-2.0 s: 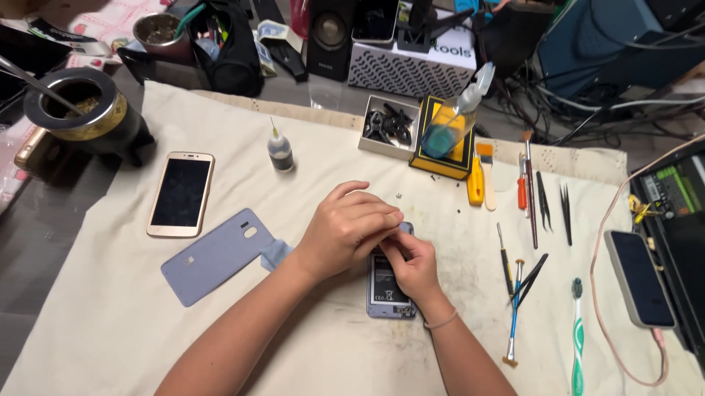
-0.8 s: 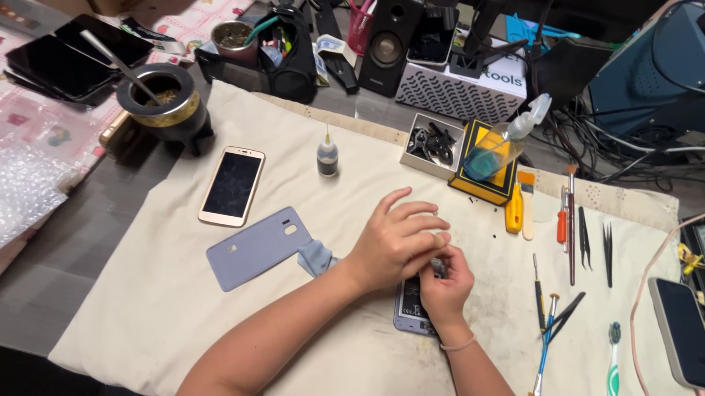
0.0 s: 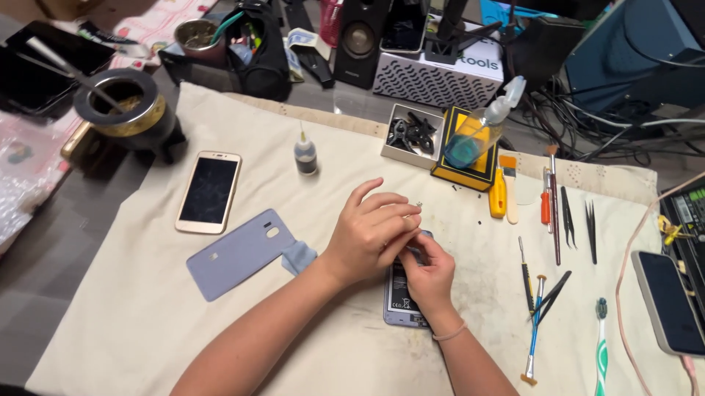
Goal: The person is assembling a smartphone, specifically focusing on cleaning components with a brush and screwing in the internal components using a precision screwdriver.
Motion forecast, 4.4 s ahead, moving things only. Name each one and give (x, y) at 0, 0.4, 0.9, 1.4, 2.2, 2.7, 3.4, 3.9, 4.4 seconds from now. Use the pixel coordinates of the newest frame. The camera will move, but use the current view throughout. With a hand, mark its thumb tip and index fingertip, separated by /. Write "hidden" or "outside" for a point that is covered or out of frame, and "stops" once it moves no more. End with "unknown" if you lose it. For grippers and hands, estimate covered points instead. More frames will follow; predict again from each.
black and yellow precision screwdriver: (419, 250) (417, 248) (477, 224) (458, 221) (470, 220) (458, 232) stops
left hand: (420, 228)/(414, 227) (426, 234)/(424, 229) (407, 271)/(405, 211) (403, 277)/(403, 216) (407, 269)/(406, 214) (402, 234)/(402, 210) (402, 230)/(404, 221) stops
right hand: (399, 246)/(404, 234) (395, 244)/(405, 238) (446, 213)/(446, 210) (440, 213)/(442, 204) (452, 212)/(446, 204) (431, 227)/(430, 221) (426, 231)/(426, 224) stops

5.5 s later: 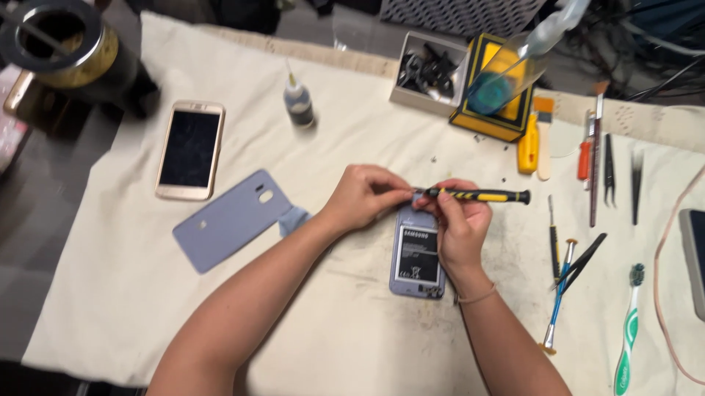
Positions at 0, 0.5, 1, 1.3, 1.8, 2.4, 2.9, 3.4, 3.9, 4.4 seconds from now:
black and yellow precision screwdriver: (475, 195) (473, 189) (521, 207) (510, 209) (494, 206) (475, 196) (458, 192) (473, 194) (465, 204) hidden
left hand: (411, 197)/(411, 190) (411, 203)/(413, 197) (415, 247)/(422, 171) (403, 272)/(425, 181) (402, 272)/(425, 183) (406, 270)/(427, 176) (476, 195)/(472, 186) (472, 195)/(478, 196) (473, 200)/(487, 190) (477, 204)/(482, 201)
right hand: (440, 192)/(441, 187) (431, 189)/(435, 187) (482, 206)/(482, 208) (470, 214)/(473, 216) (453, 207)/(454, 206) (438, 205)/(441, 202) (439, 206)/(450, 221) (446, 206)/(448, 204) (438, 207)/(453, 196) (434, 208)/(440, 197)

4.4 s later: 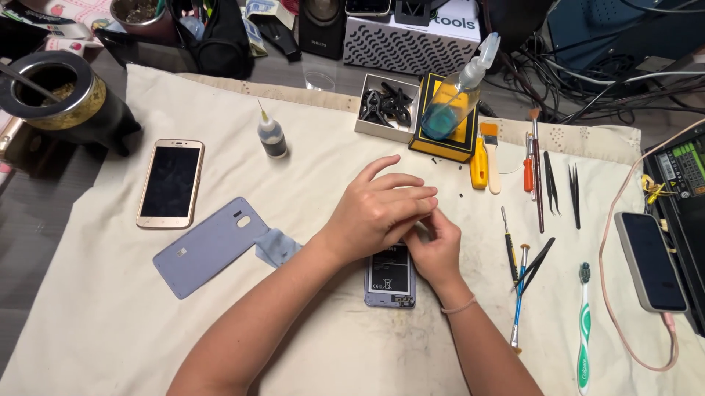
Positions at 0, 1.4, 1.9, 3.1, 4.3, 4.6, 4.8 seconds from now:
left hand: (430, 211)/(435, 208) (432, 214)/(439, 210) (431, 212)/(438, 208) (424, 211)/(430, 209) (429, 207)/(432, 209) (429, 212)/(433, 210) (423, 214)/(418, 164)

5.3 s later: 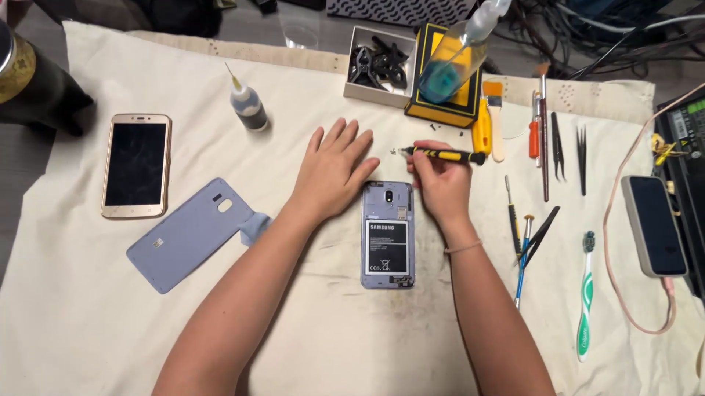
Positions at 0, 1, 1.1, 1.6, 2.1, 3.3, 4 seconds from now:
black and yellow precision screwdriver: (443, 155) (448, 153) (452, 150) (446, 153) (444, 157) (447, 161) (473, 198)
left hand: (379, 159)/(371, 134) (372, 170)/(367, 139) (371, 169)/(366, 139) (371, 170)/(366, 141) (383, 175)/(386, 160) (385, 172)/(388, 169) (387, 184)/(386, 177)
right hand: (415, 155)/(415, 146) (420, 154)/(416, 148) (423, 150)/(420, 147) (418, 153)/(416, 149) (415, 157)/(408, 158) (416, 162)/(409, 162) (436, 200)/(434, 204)

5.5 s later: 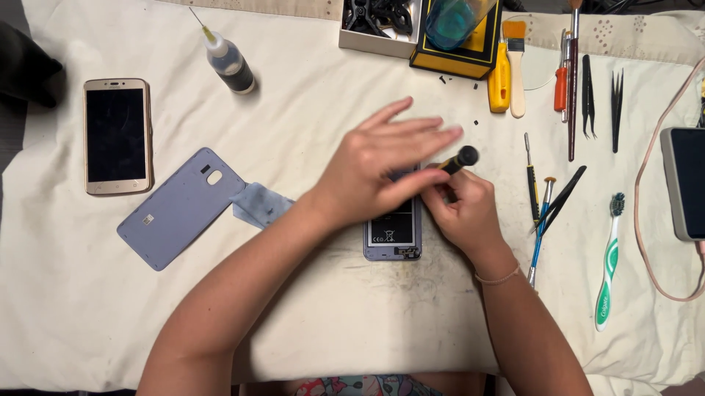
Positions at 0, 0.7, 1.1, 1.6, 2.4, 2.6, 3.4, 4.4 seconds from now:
black and yellow precision screwdriver: (454, 165) (460, 162) (444, 181) (440, 178) (457, 183) hidden hidden hidden
left hand: (447, 177)/(458, 137) (456, 166)/(468, 168) (475, 219)/(465, 179) (469, 201)/(460, 177) (458, 185)/(458, 186) (457, 179)/(456, 178) (442, 172)/(441, 173) (450, 182)/(445, 182)
right hand: (427, 183)/(447, 200) (434, 177)/(452, 177) (427, 185)/(451, 172) (420, 182)/(438, 174) (426, 180)/(437, 175) (430, 185)/(431, 179) (421, 182)/(428, 166) (427, 186)/(427, 172)

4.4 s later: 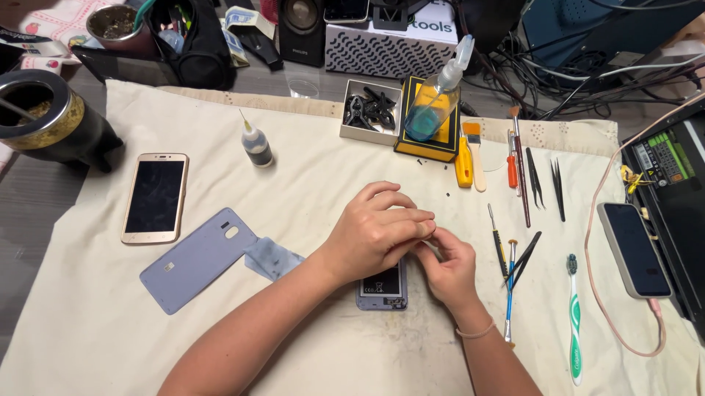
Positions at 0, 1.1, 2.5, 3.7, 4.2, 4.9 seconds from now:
black and yellow precision screwdriver: hidden (435, 224) (459, 197) (443, 181) (431, 187) (429, 190)
left hand: (430, 233)/(426, 233) (423, 212)/(419, 179) (362, 217)/(365, 181) (358, 206)/(366, 186) (377, 204)/(378, 195) (376, 201)/(376, 198)
right hand: (414, 242)/(413, 230) (415, 228)/(419, 225) (435, 193)/(431, 190) (418, 179)/(414, 177) (408, 187)/(400, 188) (404, 190)/(399, 190)

